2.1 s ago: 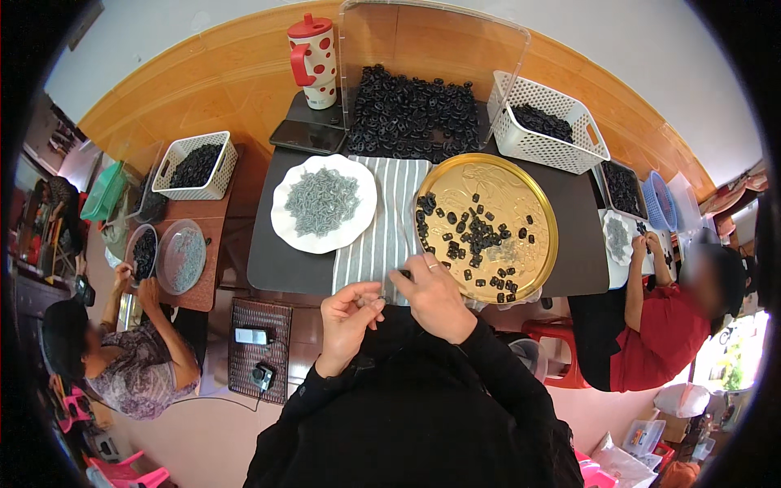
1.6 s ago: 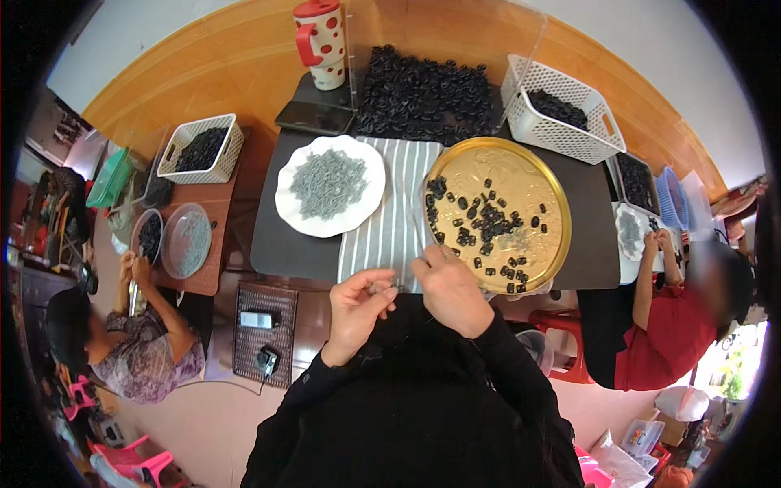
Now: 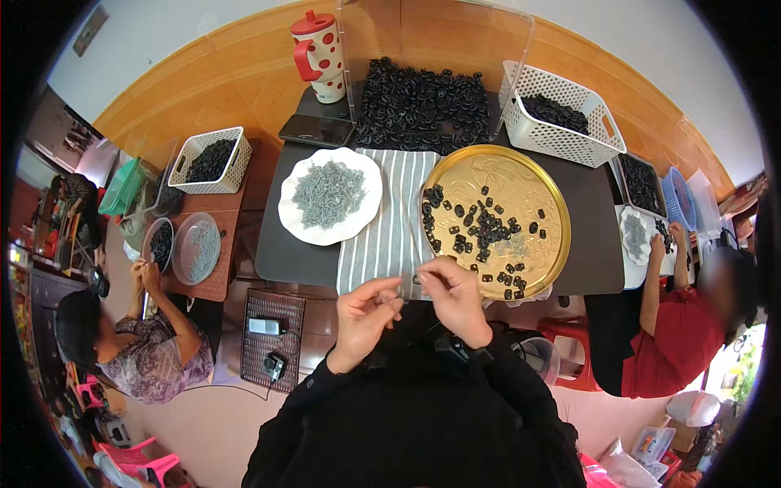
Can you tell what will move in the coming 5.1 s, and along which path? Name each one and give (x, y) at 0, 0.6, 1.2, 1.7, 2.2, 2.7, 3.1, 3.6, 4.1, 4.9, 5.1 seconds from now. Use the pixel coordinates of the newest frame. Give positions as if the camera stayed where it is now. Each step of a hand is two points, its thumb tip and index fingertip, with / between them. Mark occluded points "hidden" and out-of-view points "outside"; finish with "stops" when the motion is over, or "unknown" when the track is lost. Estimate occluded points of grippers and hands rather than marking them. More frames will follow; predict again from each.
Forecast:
black oval plastic shell: (417, 279) (403, 270) (409, 279) (411, 274) (413, 288) (409, 293) (415, 297) (415, 302) (420, 308) (560, 113) (579, 80)
small black plastic insert: (379, 300) (356, 297) (361, 299) (372, 296) (413, 298) (411, 300) hidden hidden hidden hidden hidden
left hand: (401, 304)/(403, 280) (373, 298)/(374, 280) (378, 301)/(378, 283) (390, 299)/(391, 278) (409, 304)/(411, 278) (406, 303)/(409, 283) (407, 306)/(412, 285) (409, 312)/(414, 292) (416, 316)/(420, 297) (405, 306)/(406, 275) (409, 304)/(411, 280)
right hand: (424, 278)/(421, 275) (413, 278)/(409, 261) (413, 281)/(417, 276) (417, 274)/(416, 270) (422, 283)/(417, 282) (417, 293)/(413, 288) (420, 309)/(417, 288) (421, 309)/(419, 291) (426, 313)/(426, 297) (494, 247)/(492, 229) (576, 109)/(579, 95)

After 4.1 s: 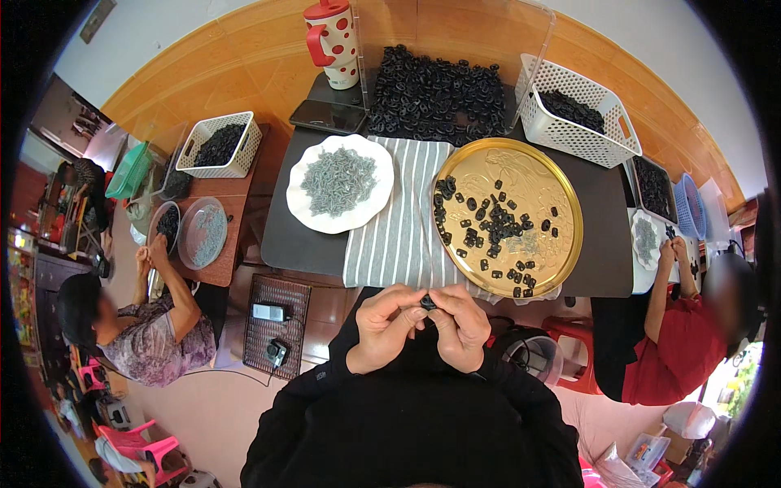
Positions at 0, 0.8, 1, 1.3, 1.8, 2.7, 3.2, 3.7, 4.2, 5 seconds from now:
black oval plastic shell: (427, 301) (578, 110) (598, 77) hidden hidden hidden hidden hidden hidden hidden
left hand: (422, 309)/(428, 291) (412, 299)/(414, 267) (416, 297)/(420, 272) (406, 292)/(409, 274) (402, 294)/(408, 278) (447, 302)/(459, 295) (419, 262)/(422, 252) (414, 261)/(417, 248) (398, 262)/(400, 246) (474, 301)/(481, 294)
right hand: (433, 307)/(434, 291) (506, 242)/(505, 225) (594, 107)/(597, 94) (513, 188)/(508, 181) (485, 208)/(482, 197) (476, 320)/(473, 305) (550, 274)/(549, 266) (543, 275)/(542, 266) (538, 274)/(538, 272) (484, 296)/(487, 286)

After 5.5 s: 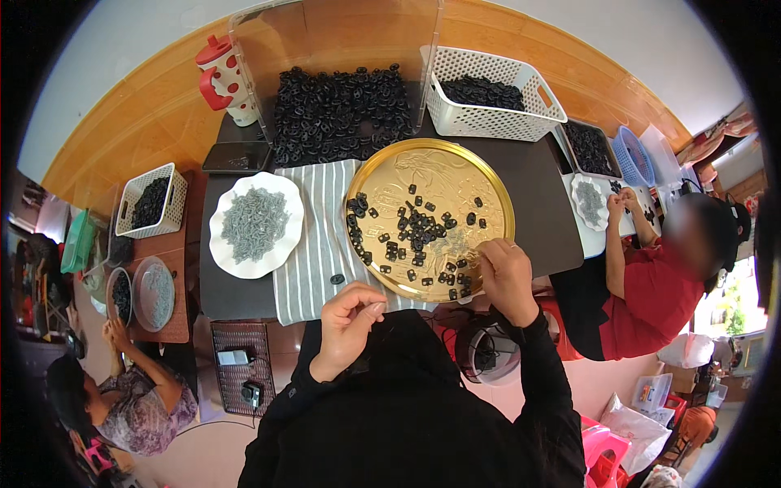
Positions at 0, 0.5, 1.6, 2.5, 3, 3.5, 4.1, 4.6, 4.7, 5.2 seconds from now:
small black plastic insert: hidden hidden hidden (391, 312) (391, 315) (396, 311) (391, 311) (394, 304) (393, 301) (376, 304)
left hand: (381, 305)/(386, 301) (376, 306)/(380, 302) (384, 304)/(390, 300) (379, 308)/(386, 305) (382, 312)/(388, 311) (386, 311)/(394, 299) (378, 307)/(384, 307) (385, 310)/(390, 298) (386, 311)/(389, 295) (357, 306)/(357, 299)
right hand: (486, 256)/(487, 256) (469, 269)/(468, 264) (454, 269)/(453, 264) (391, 320)/(394, 303) (389, 324)/(391, 310) (393, 319)/(400, 305) (395, 313)/(396, 304) (398, 309)/(401, 301) (398, 306)/(401, 298) (383, 307)/(382, 299)

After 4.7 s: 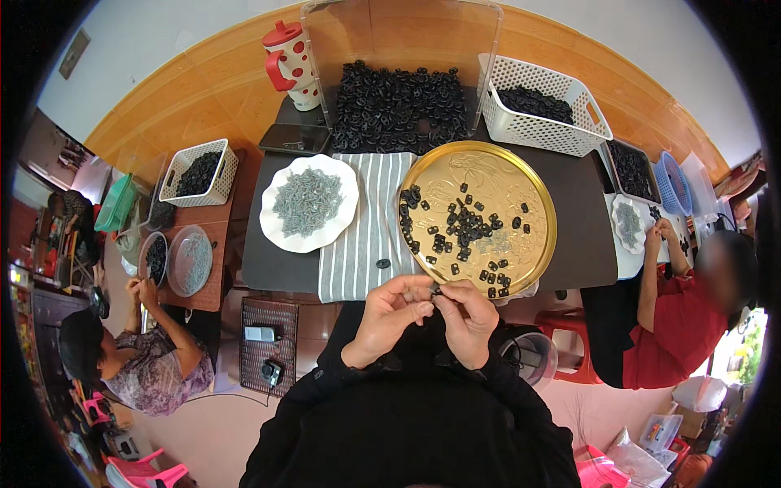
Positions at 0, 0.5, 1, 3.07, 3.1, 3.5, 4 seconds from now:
black oval plastic shell: (383, 264) (383, 264) (388, 270) (398, 282) stops
small black plastic insert: (436, 290) (419, 291) (411, 291) (406, 287) (406, 287) (404, 289) (399, 292)
left hand: (428, 299)/(433, 284) (400, 291)/(401, 285) (383, 275)/(386, 265) (392, 289)/(393, 277) stops
right hand: (440, 297)/(444, 289) (425, 296)/(425, 288) (417, 293)/(419, 287) (412, 290)/(413, 282) (412, 290)/(413, 282) (411, 290)/(411, 282) (405, 289)/(404, 275)

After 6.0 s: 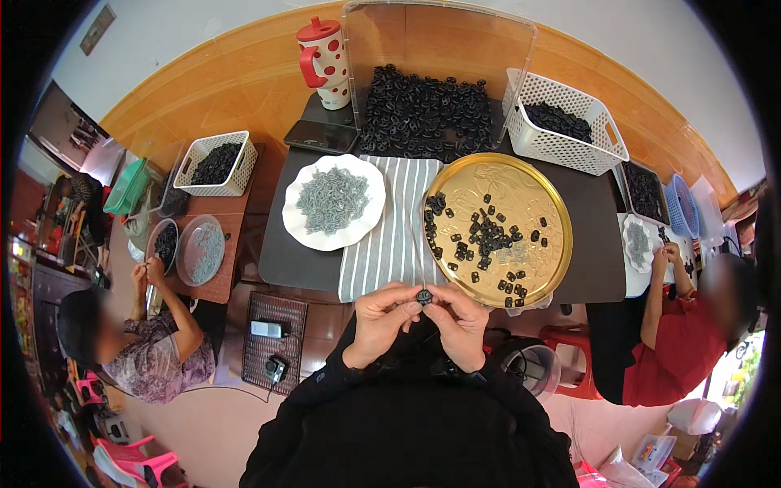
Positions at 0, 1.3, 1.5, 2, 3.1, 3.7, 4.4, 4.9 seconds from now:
left hand: (418, 306)/(421, 287) (407, 299)/(408, 271) (406, 298)/(409, 277) (401, 301)/(405, 284) (417, 306)/(421, 290) (405, 301)/(411, 287) (404, 298)/(409, 282) (411, 304)/(415, 290)
right hand: (429, 307)/(429, 289) (579, 144)/(578, 132) (521, 167)/(518, 160) (446, 157)/(443, 141) (480, 224)/(475, 217) (487, 238)/(485, 232) (478, 266)/(477, 262) (457, 277)/(456, 268)

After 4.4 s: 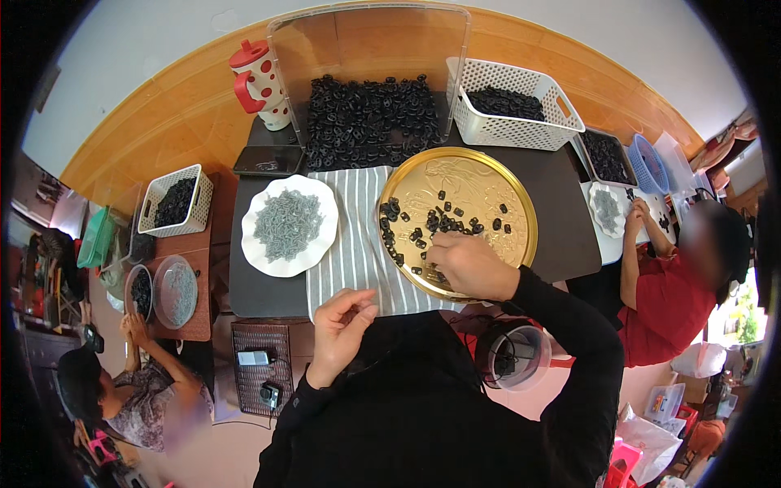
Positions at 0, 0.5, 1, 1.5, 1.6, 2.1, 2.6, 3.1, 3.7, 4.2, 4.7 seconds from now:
small black plastic insert: hidden hidden (410, 309) (419, 315) (415, 308) (418, 300) (421, 298) (411, 301) (412, 306) (402, 298) (395, 295)
left hand: (374, 310)/(376, 294) (382, 314)/(384, 300) (404, 312)/(412, 299) (413, 314)/(420, 302) (410, 307)/(416, 295) (411, 302)/(416, 289) (414, 304)/(417, 289) (408, 307)/(411, 292) (407, 311)/(412, 298) (400, 304)/(402, 288) (392, 300)/(397, 285)
right hand: (444, 265)/(442, 261) (425, 279)/(423, 270) (426, 318)/(423, 310) (486, 282)/(484, 277) (513, 264)/(513, 261) (500, 266)/(501, 260) (438, 295)/(436, 293) (424, 296)/(422, 294) (417, 301)/(418, 302) (452, 273)/(451, 266) (459, 258)/(458, 246)

